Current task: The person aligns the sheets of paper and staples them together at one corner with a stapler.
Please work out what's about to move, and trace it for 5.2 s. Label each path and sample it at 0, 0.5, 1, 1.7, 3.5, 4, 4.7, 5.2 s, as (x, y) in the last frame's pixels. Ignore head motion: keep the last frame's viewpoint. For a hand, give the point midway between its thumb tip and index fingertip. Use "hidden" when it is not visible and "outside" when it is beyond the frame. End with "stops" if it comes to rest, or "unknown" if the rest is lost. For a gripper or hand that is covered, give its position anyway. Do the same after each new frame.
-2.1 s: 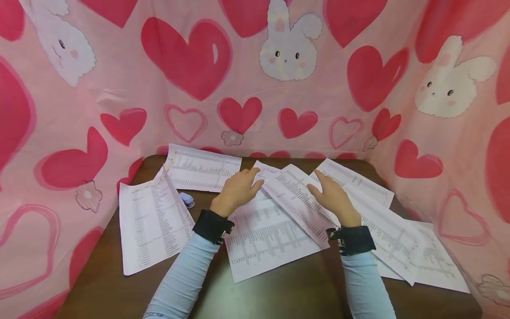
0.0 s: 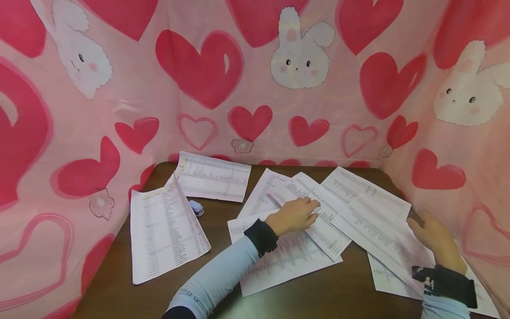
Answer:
printed paper sheet: (387, 239) (387, 239) (387, 239) (387, 239) (388, 239) (385, 228) (377, 212) (359, 202)
left hand: (317, 213) (327, 215) (339, 220) (342, 222) (336, 222) (333, 217) (326, 203) (306, 193)

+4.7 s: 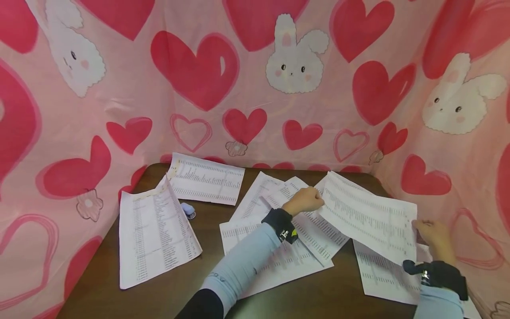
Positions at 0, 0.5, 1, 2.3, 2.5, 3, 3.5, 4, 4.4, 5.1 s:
printed paper sheet: (365, 215) (347, 204) (332, 199) (308, 203) (301, 208) (293, 230) (286, 234) (279, 227) (274, 213) (270, 212)
left hand: (318, 207) (298, 196) (281, 197) (263, 194) (266, 186) (275, 185) (273, 195) (267, 189) (254, 180) (239, 179)
right hand: (414, 224) (395, 204) (377, 187) (337, 176) (329, 175) (306, 181) (300, 181) (310, 178) (315, 179) (299, 179)

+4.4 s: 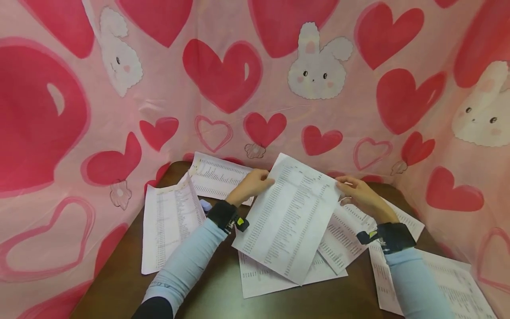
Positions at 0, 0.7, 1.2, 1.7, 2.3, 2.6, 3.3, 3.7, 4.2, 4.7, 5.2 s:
printed paper sheet: (289, 215) (285, 214) (279, 227) (276, 244) (270, 265) (268, 270) (265, 276) stops
left hand: (271, 182) (256, 180) (247, 191) (241, 212) (231, 233) (230, 239) (228, 243) (228, 242) (230, 237) (247, 217) (261, 206)
right hand: (332, 184) (316, 184) (309, 192) (306, 211) (298, 228) (294, 231) (287, 236) (289, 239) (293, 237) (302, 228) (310, 212)

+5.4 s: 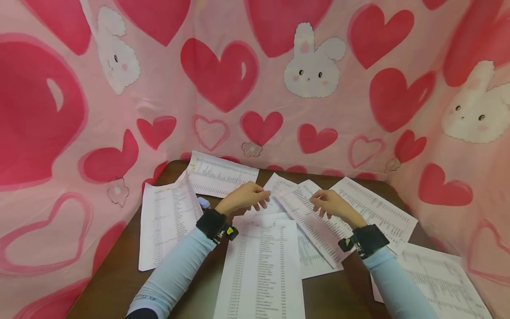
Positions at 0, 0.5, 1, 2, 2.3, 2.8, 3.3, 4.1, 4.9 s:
printed paper sheet: (318, 222) (318, 222) (318, 222) (318, 222) (318, 222) (322, 220) (321, 221) (321, 214) (308, 205)
left hand: (266, 200) (280, 198) (281, 198) (276, 204) (277, 205) (280, 207) (281, 208) (280, 198) (268, 182)
right hand: (308, 203) (310, 196) (313, 194) (325, 196) (329, 198) (330, 201) (331, 203) (335, 192) (328, 188)

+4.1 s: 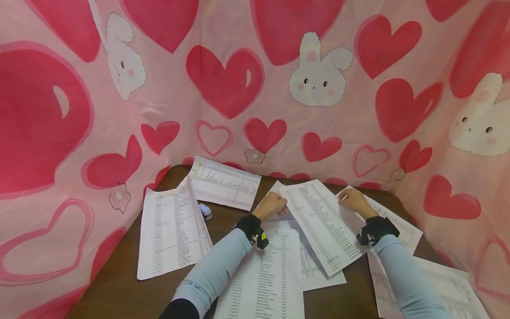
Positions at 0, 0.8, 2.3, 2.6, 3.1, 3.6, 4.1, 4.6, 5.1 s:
printed paper sheet: (324, 224) (311, 215) (282, 216) (279, 221) (272, 228) (272, 233) (268, 246) (267, 261) (267, 271)
left hand: (283, 206) (271, 190) (247, 187) (245, 189) (243, 192) (238, 195) (233, 205) (233, 218) (232, 228)
right hand: (338, 201) (331, 197) (309, 210) (306, 215) (301, 203) (300, 201) (299, 210) (297, 225) (297, 236)

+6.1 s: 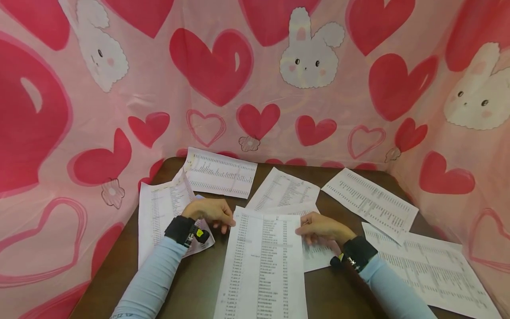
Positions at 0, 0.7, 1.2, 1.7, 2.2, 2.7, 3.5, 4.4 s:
left hand: (228, 229) (230, 232) (230, 231) (230, 227) (238, 212) (264, 201) (291, 202) (283, 209)
right hand: (293, 235) (295, 240) (294, 238) (294, 233) (298, 221) (313, 211) (328, 217) (323, 225)

